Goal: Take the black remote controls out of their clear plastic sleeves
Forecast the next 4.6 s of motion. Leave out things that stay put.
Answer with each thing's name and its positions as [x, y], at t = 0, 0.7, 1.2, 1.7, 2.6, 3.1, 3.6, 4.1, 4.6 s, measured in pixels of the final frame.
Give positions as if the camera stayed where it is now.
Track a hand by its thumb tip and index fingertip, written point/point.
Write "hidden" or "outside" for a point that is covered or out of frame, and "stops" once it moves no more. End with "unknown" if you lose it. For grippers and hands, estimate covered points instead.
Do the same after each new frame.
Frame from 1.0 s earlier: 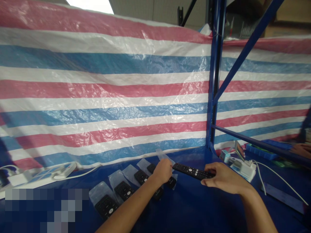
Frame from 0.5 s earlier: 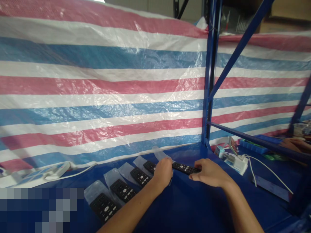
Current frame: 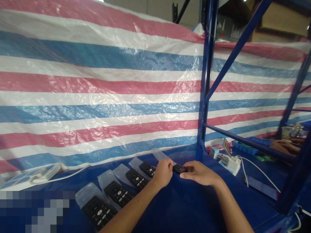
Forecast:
black remote control: [175, 167] [172, 167] [181, 158] [185, 152] [188, 155] stops
clear plastic sleeve: [162, 157] [172, 167] [181, 158] [185, 152] [189, 156] stops
black remote control: [150, 170] [150, 170] [150, 170] [150, 170] [163, 163] [169, 164] [173, 163] [173, 174] [160, 172]
clear plastic sleeve: [140, 165] [140, 165] [140, 165] [140, 165] [134, 173] [139, 170] [139, 166] [137, 165] [148, 167]
left hand: [170, 164]/[173, 169] [184, 198]/[186, 189] [186, 230]/[185, 229] unknown
right hand: [180, 174]/[183, 175] [180, 164]/[181, 164] [182, 161]/[188, 162] [185, 154]/[189, 155] [171, 169]/[175, 170] [175, 171]/[181, 171] [182, 171]/[187, 173] [186, 181]/[191, 181] [170, 181]/[175, 181]

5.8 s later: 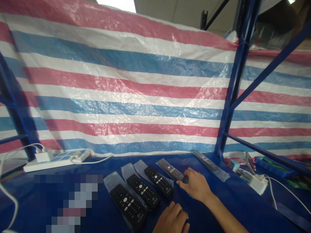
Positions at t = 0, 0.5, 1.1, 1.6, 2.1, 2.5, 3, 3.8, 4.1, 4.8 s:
black remote control: [174, 172] [184, 168] [195, 164] stops
clear plastic sleeve: [173, 171] [183, 169] [197, 166] stops
black remote control: [158, 181] [158, 181] [157, 180] [178, 171] [182, 168] [183, 184] [181, 187] [169, 182] [168, 182] [162, 182]
clear plastic sleeve: [151, 176] [151, 176] [151, 176] [151, 174] [152, 170] [150, 168] [151, 167] [149, 170] [150, 169] [161, 181]
left hand: [182, 223]/[185, 221] [184, 220]/[185, 222] [177, 212]/[176, 216] [171, 190]/[169, 189] [159, 185]/[162, 188] [156, 181]/[157, 187] [156, 180]/[159, 182] [163, 186]/[170, 187] [162, 181]/[168, 186] [175, 210]/[180, 209]

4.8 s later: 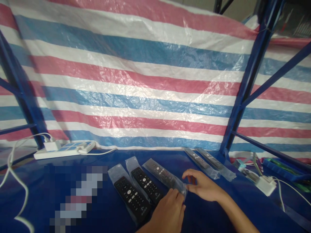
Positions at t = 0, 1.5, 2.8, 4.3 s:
black remote control: [165, 177] [193, 161] stops
clear plastic sleeve: [164, 176] [195, 163] stops
black remote control: [147, 185] [147, 185] [165, 174] [163, 172]
clear plastic sleeve: [139, 177] [139, 177] [142, 172] [146, 172]
left hand: [178, 205]/[183, 204] [171, 214]/[169, 223] [156, 198]/[159, 196] [153, 190]/[153, 193]
right hand: [186, 184]/[182, 181] [173, 170]/[177, 173] [171, 186]/[177, 183] [163, 189]/[161, 194]

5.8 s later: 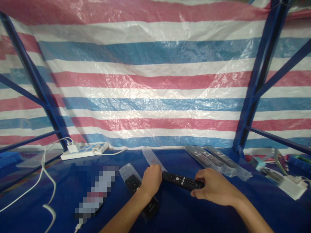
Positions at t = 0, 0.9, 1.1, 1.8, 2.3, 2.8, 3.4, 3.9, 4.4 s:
black remote control: [183, 182] [171, 178] [171, 177] [169, 175] [168, 174] [192, 159] stops
clear plastic sleeve: [153, 161] [152, 164] [153, 163] [166, 172] [165, 172] [192, 159] [195, 164] stops
black remote control: [137, 188] [137, 188] [137, 188] [137, 188] [137, 188] [137, 188] [135, 195] [160, 177] [161, 177]
clear plastic sleeve: [131, 177] [131, 177] [131, 177] [131, 177] [131, 177] [131, 177] [131, 177] [135, 186] [139, 179]
left hand: [159, 169]/[159, 174] [169, 176]/[172, 180] [169, 175]/[173, 180] [179, 194]/[186, 193] unknown
right hand: [194, 191]/[201, 192] [179, 188]/[184, 187] [177, 187]/[182, 186] [187, 184]/[184, 185] [170, 182]/[176, 181] [193, 162]/[199, 162] [151, 207]/[156, 207] [171, 185]/[176, 187] [171, 187]/[177, 189]

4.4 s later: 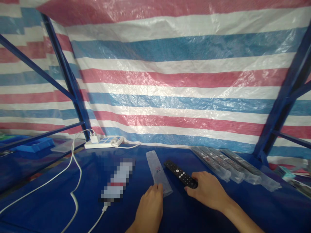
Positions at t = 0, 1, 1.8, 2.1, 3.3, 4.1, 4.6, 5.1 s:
black remote control: [181, 174] [180, 191] [173, 186] [171, 185] [170, 179] [199, 160] stops
clear plastic sleeve: [158, 173] [153, 166] [157, 169] [158, 169] [167, 176] [198, 160] [200, 163] [200, 163]
left hand: [155, 192]/[161, 194] [162, 182]/[168, 188] [167, 184]/[173, 190] [169, 185]/[175, 192] unknown
right hand: [189, 185]/[194, 188] [192, 204]/[199, 205] [182, 205]/[187, 202] [181, 202]/[188, 205] [174, 188]/[179, 186] [198, 164]/[204, 168] [186, 173]/[188, 179] [186, 176]/[186, 179]

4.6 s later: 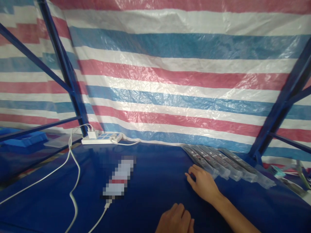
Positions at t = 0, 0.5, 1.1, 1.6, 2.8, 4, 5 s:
black remote control: [200, 161] [200, 161] [200, 161] [199, 161] [179, 179] [179, 176] [178, 166]
clear plastic sleeve: [201, 162] [201, 162] [201, 162] [200, 163] [181, 180] [179, 176] [177, 158]
left hand: [188, 214]/[186, 220] [189, 215]/[187, 222] [189, 215]/[187, 221] [189, 215]/[186, 221] [162, 156]/[162, 159] [158, 153]/[161, 155] [169, 127]/[168, 132]
right hand: [188, 171]/[189, 176] [187, 173]/[188, 177] [200, 162]/[205, 164] [203, 168]/[205, 174] [184, 175]/[190, 188] [191, 168]/[198, 181] [182, 189]/[186, 183]

